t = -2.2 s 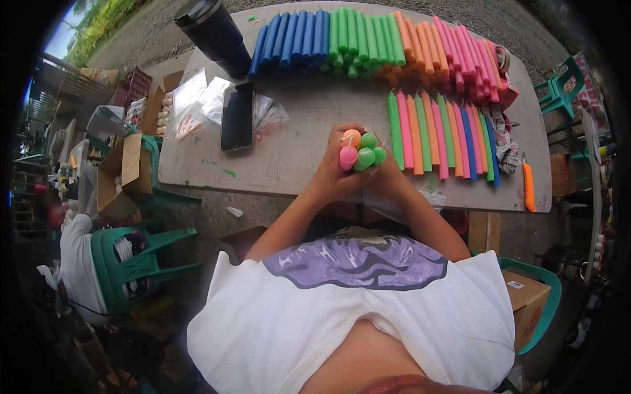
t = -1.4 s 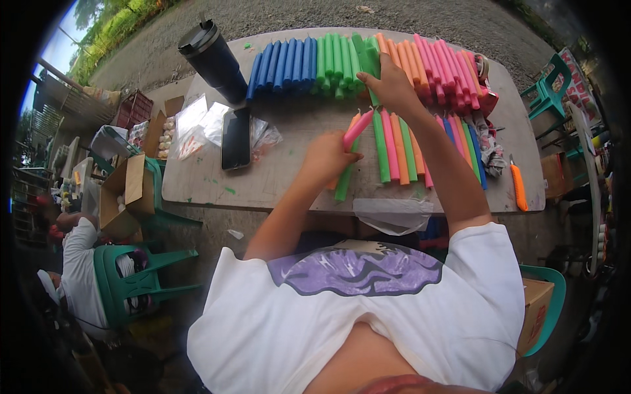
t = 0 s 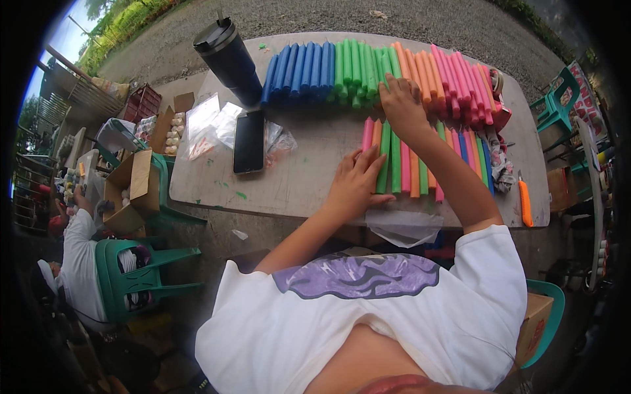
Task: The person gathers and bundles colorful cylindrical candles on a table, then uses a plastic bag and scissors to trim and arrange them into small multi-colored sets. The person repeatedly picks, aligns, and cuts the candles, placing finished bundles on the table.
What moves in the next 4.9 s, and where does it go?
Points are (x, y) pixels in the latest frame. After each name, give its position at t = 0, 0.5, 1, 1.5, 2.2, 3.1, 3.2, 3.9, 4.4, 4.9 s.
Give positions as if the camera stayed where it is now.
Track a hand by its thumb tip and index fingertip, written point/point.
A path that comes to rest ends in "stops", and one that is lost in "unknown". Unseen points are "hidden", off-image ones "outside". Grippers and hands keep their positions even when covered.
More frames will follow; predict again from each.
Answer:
pink candle: (367, 140) (365, 142) (370, 144) (365, 154) (365, 154) (365, 154) (365, 154) (360, 139) (362, 141) (367, 150)
orange candle: (376, 141) (374, 142) (378, 149) (374, 155) (374, 155) (374, 155) (374, 155) (367, 128) (366, 133) (337, 156)
green candle: (384, 156) (383, 154) (387, 155) (387, 155) (387, 155) (387, 155) (387, 155) (376, 136) (369, 125) (376, 149)
green candle: (394, 64) (463, 73) (517, 149) (517, 146) (520, 151) stops
bunch of blue candles: hidden hidden hidden (283, 63) (282, 69) (285, 88) (287, 99) (306, 152) (303, 152) (304, 161)
left hand: (390, 197)/(383, 156) (386, 195)/(391, 167) (383, 178)/(382, 150) (324, 69)/(285, 53) (326, 70)/(285, 45) (308, 105)/(284, 79) (310, 119)/(284, 91) (328, 171)/(296, 149) (328, 172)/(294, 149) (334, 184)/(308, 151)
right hand: (388, 104)/(385, 87) (485, 86)/(487, 77) (517, 158)/(521, 152) (516, 151)/(523, 145) (517, 174)/(523, 169) (428, 181)/(436, 163) (407, 181)/(415, 160) (368, 159)/(379, 129) (369, 149)/(377, 139) (326, 165)/(326, 151)

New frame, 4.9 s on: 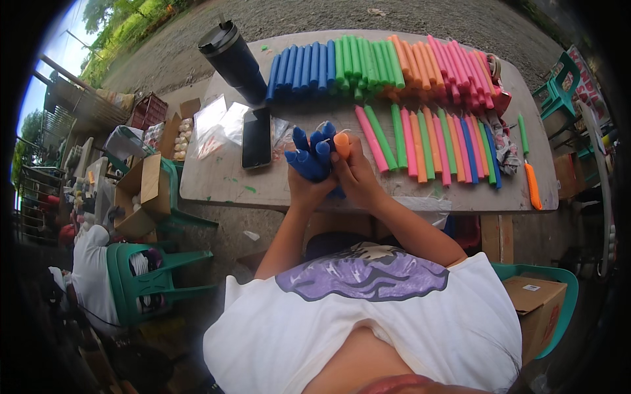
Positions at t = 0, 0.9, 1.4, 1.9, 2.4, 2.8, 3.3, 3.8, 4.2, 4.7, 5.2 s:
orange candle: (342, 145) (339, 165) (344, 162) (342, 164) (347, 165) (350, 162) (349, 161) (348, 162) (341, 168) (323, 177) (314, 178)
bunch of blue candles: (311, 153) (320, 165) (327, 166) (324, 169) (329, 172) (334, 171) (333, 170) (331, 169) (324, 177) (300, 182) (290, 182)
left hand: (341, 174)/(314, 143) (346, 182)/(304, 144) (352, 188)/(303, 153) (341, 194)/(301, 155) (356, 191)/(306, 158) (359, 185)/(311, 155) (358, 182)/(311, 153) (357, 182)/(311, 154) (349, 188)/(313, 159) (323, 190)/(316, 167) (299, 188)/(283, 161)
right hand: (332, 154)/(331, 141) (342, 172)/(326, 147) (344, 171)/(327, 146) (345, 174)/(327, 149) (350, 173)/(327, 156) (350, 175)/(330, 154) (348, 175)/(331, 153) (345, 176)/(332, 154) (340, 182)/(331, 154) (325, 189)/(327, 154) (325, 188)/(327, 154)

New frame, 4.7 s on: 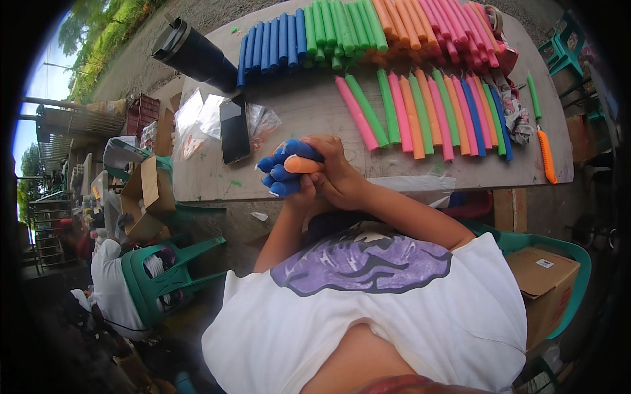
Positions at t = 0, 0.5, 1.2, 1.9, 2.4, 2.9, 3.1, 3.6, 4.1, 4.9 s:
pink candle: (356, 112) (356, 112) (356, 112) (367, 98) (367, 91) (368, 105) stops
orange candle: (304, 165) (297, 166) (324, 111) (343, 102) (348, 103) (346, 110) stops
green candle: (367, 110) (367, 110) (367, 110) (379, 102) (377, 89) (379, 106) stops
bunch of blue candles: (284, 169) (301, 163) (303, 169) (279, 175) (263, 148) (294, 132) stops
blue candle: hidden (295, 150) (326, 95) (354, 98) (356, 97) (357, 109) stops
bunch of blue candles: hidden hidden hidden hidden hidden hidden hidden (270, 42) (279, 31) (288, 25)
pink candle: (400, 112) (400, 112) (400, 112) (400, 112) (400, 112) (398, 96) (400, 107) (401, 120) stops
orange candle: (412, 117) (412, 117) (412, 117) (412, 117) (412, 117) (407, 90) (409, 101) (412, 117) stops
left hand: (308, 177)/(300, 151) (285, 175)/(267, 148) (316, 157)/(290, 146) (324, 157)/(297, 141) (291, 142)/(270, 124) (281, 59)/(251, 52) (281, 42)/(249, 43) (291, 42)/(247, 31) (297, 39)/(255, 20) (292, 34)/(277, 8)
right hand: (308, 178)/(304, 140) (309, 177)/(304, 140) (321, 140)/(335, 102) (336, 147)/(325, 122) (351, 140)/(343, 116) (387, 131)/(392, 103) (402, 150)/(410, 119) (403, 166)/(408, 134) stops

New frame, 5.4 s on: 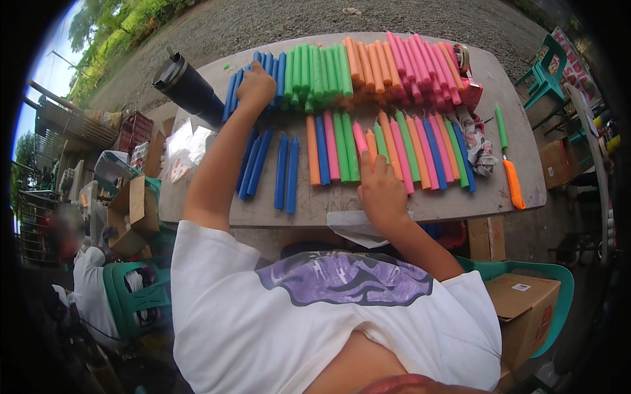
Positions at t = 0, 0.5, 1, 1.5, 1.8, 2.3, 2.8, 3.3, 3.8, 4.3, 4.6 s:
bunch of blue candles: (258, 73) (261, 83) (261, 83) (260, 84) (258, 83) (251, 82) (249, 152) (273, 176) (269, 159) (299, 221) (282, 217)
orange candle: (373, 151) (370, 146) (370, 147) (373, 155) (372, 145) (371, 144) (372, 145) (372, 148) (372, 152) (369, 169) (369, 169)
left hand: (268, 75)/(250, 64) (278, 79)/(244, 70) (280, 77)/(260, 81) (277, 79)/(260, 80) (273, 80)/(262, 81) (263, 78)/(255, 81) (251, 148)/(262, 130) (285, 180)/(283, 161) (283, 159)/(278, 150) (310, 209)/(290, 194) (286, 211)/(286, 196)
right hand: (367, 184)/(369, 153) (363, 188)/(353, 157) (360, 188)/(353, 159) (360, 196)/(354, 170) (364, 176)/(366, 153) (356, 176)/(351, 155) (360, 173)/(356, 151) (359, 178)/(357, 155) (352, 195)/(350, 171) (295, 238)/(294, 180) (284, 237)/(281, 180)

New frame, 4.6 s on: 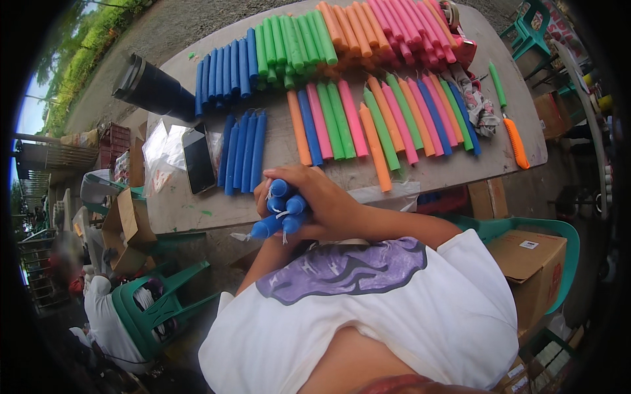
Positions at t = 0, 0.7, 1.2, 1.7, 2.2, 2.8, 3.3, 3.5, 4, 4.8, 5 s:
bunch of blue candles: (280, 209) (290, 205) (293, 216) (297, 212) (298, 216) (292, 209) (288, 196) (287, 189) (281, 171) (266, 155) (268, 158)
left hand: (282, 200)/(279, 183) (287, 197)/(290, 183) (302, 210)/(279, 198) (289, 209)/(281, 198) (305, 198)/(288, 183) (317, 196)/(282, 183) (313, 192)/(297, 182) (315, 191)/(285, 174) (312, 178)/(271, 161) (300, 167)/(252, 155) (298, 167)/(251, 154)
right hand: (286, 232)/(271, 172) (280, 226)/(274, 184) (286, 234)/(273, 194) (286, 225)/(280, 190) (286, 229)/(279, 190) (337, 181)/(337, 147) (344, 169)/(337, 146) (345, 166)/(337, 145) (344, 158)/(336, 139) (337, 153)/(332, 139) (339, 154)/(346, 127)

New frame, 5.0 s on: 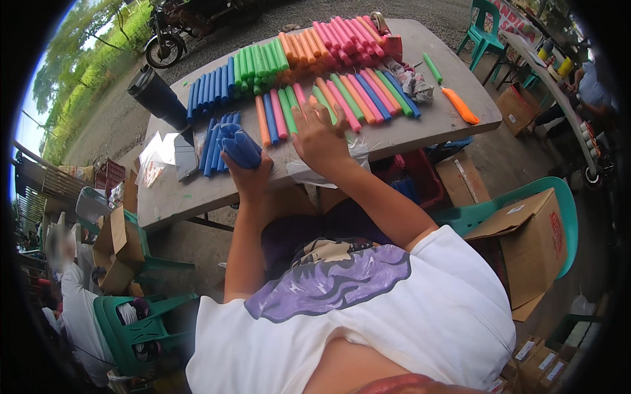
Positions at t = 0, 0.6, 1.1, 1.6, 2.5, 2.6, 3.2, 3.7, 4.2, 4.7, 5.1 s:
bunch of blue candles: (240, 146) (236, 162) stops
left hand: (264, 151)/(227, 145) (262, 161)/(237, 149) (262, 163)/(237, 147) (262, 163)/(235, 146) (262, 163)/(235, 148) (262, 163)/(234, 147) (263, 162)/(235, 145) (263, 161)/(238, 149) (263, 163)/(234, 145) (263, 163)/(234, 145) (265, 162)/(247, 150)
right hand: (296, 133)/(297, 109) (417, 106)/(417, 96) (409, 106)/(411, 103) (403, 111)/(400, 104) (397, 115)/(394, 106) (398, 114)/(394, 106) (387, 119)/(388, 106) (369, 125)/(370, 112) (359, 122)/(361, 111) stops

